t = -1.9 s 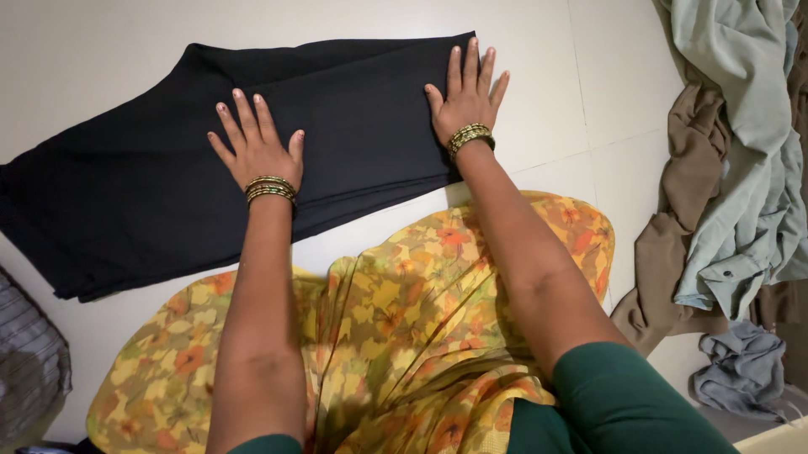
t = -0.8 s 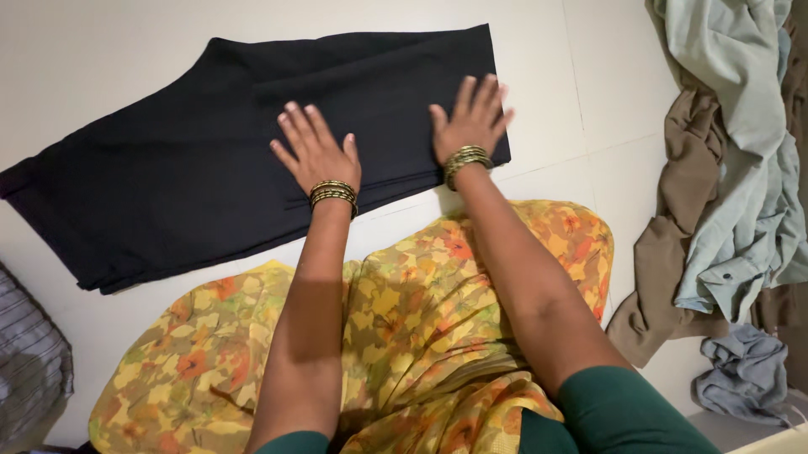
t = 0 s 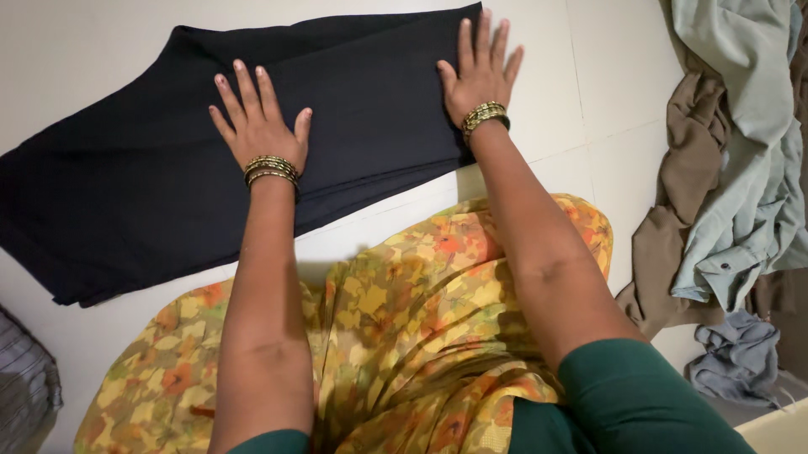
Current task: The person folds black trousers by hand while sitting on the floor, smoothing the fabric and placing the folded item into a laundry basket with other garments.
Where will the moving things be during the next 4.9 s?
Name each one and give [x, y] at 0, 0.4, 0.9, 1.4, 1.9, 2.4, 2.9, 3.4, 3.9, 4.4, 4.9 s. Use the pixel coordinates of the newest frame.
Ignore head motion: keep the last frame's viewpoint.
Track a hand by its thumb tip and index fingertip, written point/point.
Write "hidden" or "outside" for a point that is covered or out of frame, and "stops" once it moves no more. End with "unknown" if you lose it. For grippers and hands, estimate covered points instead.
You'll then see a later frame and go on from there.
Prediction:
left hand: [307, 110]/[256, 66] [368, 148]/[351, 106] [298, 160]/[256, 127] [361, 161]/[346, 119] [277, 146]/[232, 113] [277, 148]/[239, 114] [270, 152]/[236, 116] [271, 151]/[237, 115] [280, 148]/[251, 115] [279, 151]/[248, 115] [279, 152]/[243, 118]
right hand: [441, 61]/[466, 17] [364, 134]/[368, 89] [432, 118]/[461, 86] [365, 154]/[361, 111] [428, 87]/[455, 50] [287, 145]/[288, 96] [389, 65]/[406, 17] [358, 73]/[390, 30] [281, 165]/[262, 124] [404, 124]/[422, 83] [395, 85]/[425, 49]

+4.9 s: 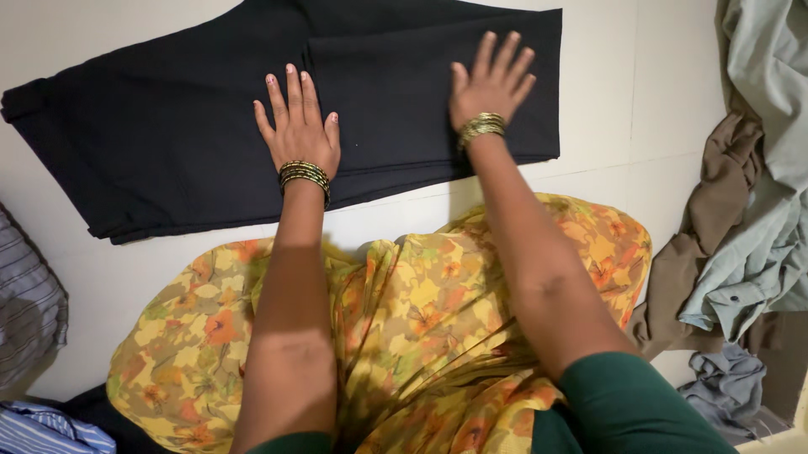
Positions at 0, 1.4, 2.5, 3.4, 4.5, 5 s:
black trousers: [284, 116] [297, 111] [276, 115] [390, 100] [354, 109] [362, 101]
left hand: [332, 114]/[302, 73] [349, 95]/[337, 88] [129, 167]/[108, 167] [252, 134]/[208, 98] [349, 148]/[324, 106] [383, 139]/[368, 91]
right hand: [457, 65]/[493, 33] [462, 156]/[473, 121] [470, 132]/[487, 114] [545, 136]/[568, 127] [419, 138]/[437, 95] [404, 120]/[420, 74]

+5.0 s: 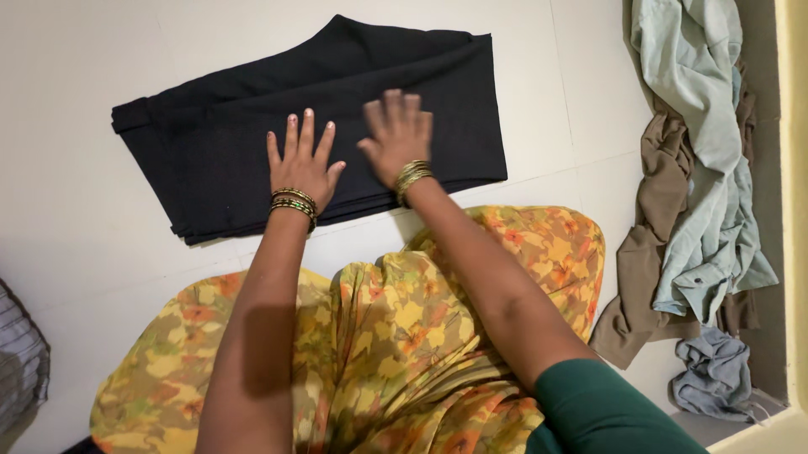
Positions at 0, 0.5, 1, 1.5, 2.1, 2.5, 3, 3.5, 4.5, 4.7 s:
black trousers: [322, 132] [314, 144] [327, 135] [294, 128] [322, 134] [327, 147] [327, 133] [332, 138] [319, 135] [330, 143]
left hand: [341, 163]/[324, 122] [238, 151]/[209, 118] [206, 145]/[186, 112] [139, 90]/[118, 39] [247, 170]/[194, 145] [301, 205]/[285, 174] [338, 146]/[332, 124] [337, 147]/[295, 94] [340, 204]/[342, 166] [336, 220]/[327, 183]
right hand: [361, 145]/[370, 104] [421, 83]/[421, 59] [449, 78]/[451, 51] [422, 54]/[437, 7] [383, 155]/[402, 117] [417, 180]/[401, 156] [346, 150]/[337, 128] [347, 119]/[354, 76] [347, 209]/[341, 170] [367, 218]/[365, 179]

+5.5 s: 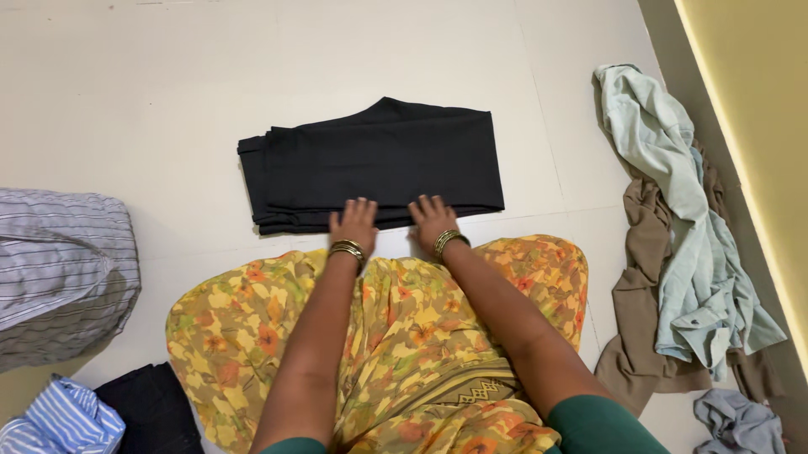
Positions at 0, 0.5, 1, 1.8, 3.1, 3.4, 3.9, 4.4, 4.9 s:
black trousers: [376, 169] [393, 170] [385, 163] [383, 153] [364, 132] stops
left hand: [376, 228]/[371, 200] [348, 221]/[326, 199] [394, 223]/[393, 199] [381, 192]/[374, 195] [336, 169]/[307, 151] [379, 177]/[377, 151] [334, 150]/[299, 133] [411, 156]/[402, 127] [298, 131]/[272, 102]
right hand: [410, 232]/[412, 204] [462, 211]/[481, 201] [406, 209]/[405, 199] [418, 188]/[426, 190] [430, 157]/[453, 138] [392, 174]/[396, 147] [432, 139]/[450, 119] [433, 145]/[450, 125] [437, 148]/[454, 129]

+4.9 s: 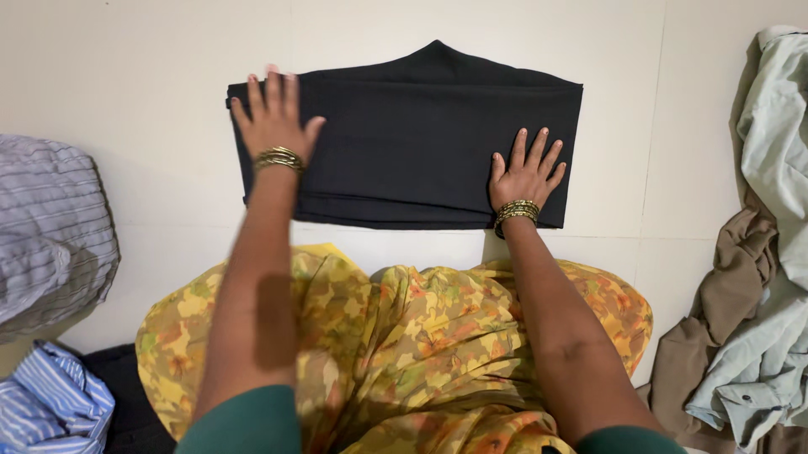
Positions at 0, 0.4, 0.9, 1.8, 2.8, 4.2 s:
left hand: [319, 117]/[286, 74] [269, 140]/[255, 131] [279, 165]/[247, 145] [386, 174]/[375, 128] [359, 119]/[326, 81] [392, 186]/[375, 151]
right hand: [497, 155]/[525, 130] [495, 154]/[522, 130] [494, 154]/[520, 130] [413, 203]/[410, 161] [493, 101]/[519, 64] [489, 176]/[518, 150]

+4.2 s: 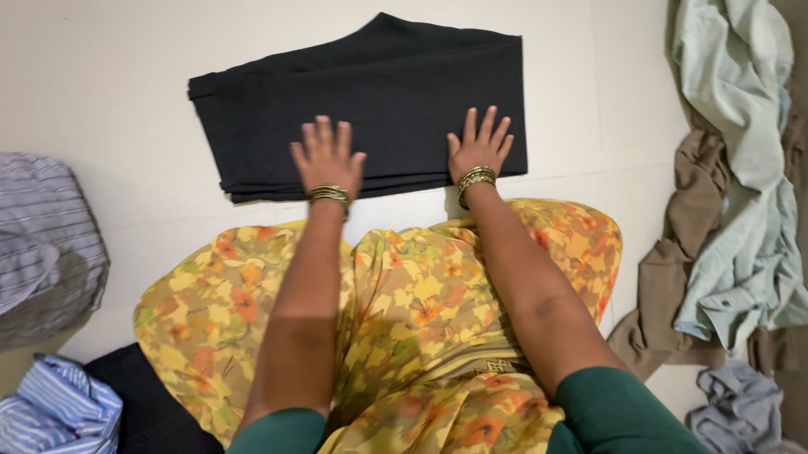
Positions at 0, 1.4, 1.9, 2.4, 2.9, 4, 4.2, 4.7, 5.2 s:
black trousers: [366, 116] [363, 119] [388, 138] [402, 147] [425, 145] [425, 124] [418, 120] [422, 114] [425, 118]
left hand: [362, 153]/[341, 121] [285, 155]/[208, 139] [288, 186]/[234, 187] [307, 192]/[266, 176] [327, 171]/[303, 142] [420, 179]/[427, 155] [378, 158]/[387, 134] [387, 197]/[362, 130] [398, 180]/[386, 148]
right hand: [451, 135]/[475, 108] [493, 122]/[520, 98] [472, 198]/[471, 167] [473, 217]/[480, 180] [469, 214]/[474, 177] [402, 123]/[412, 70] [402, 108]/[417, 89] [370, 113]/[399, 51] [390, 123]/[411, 69]

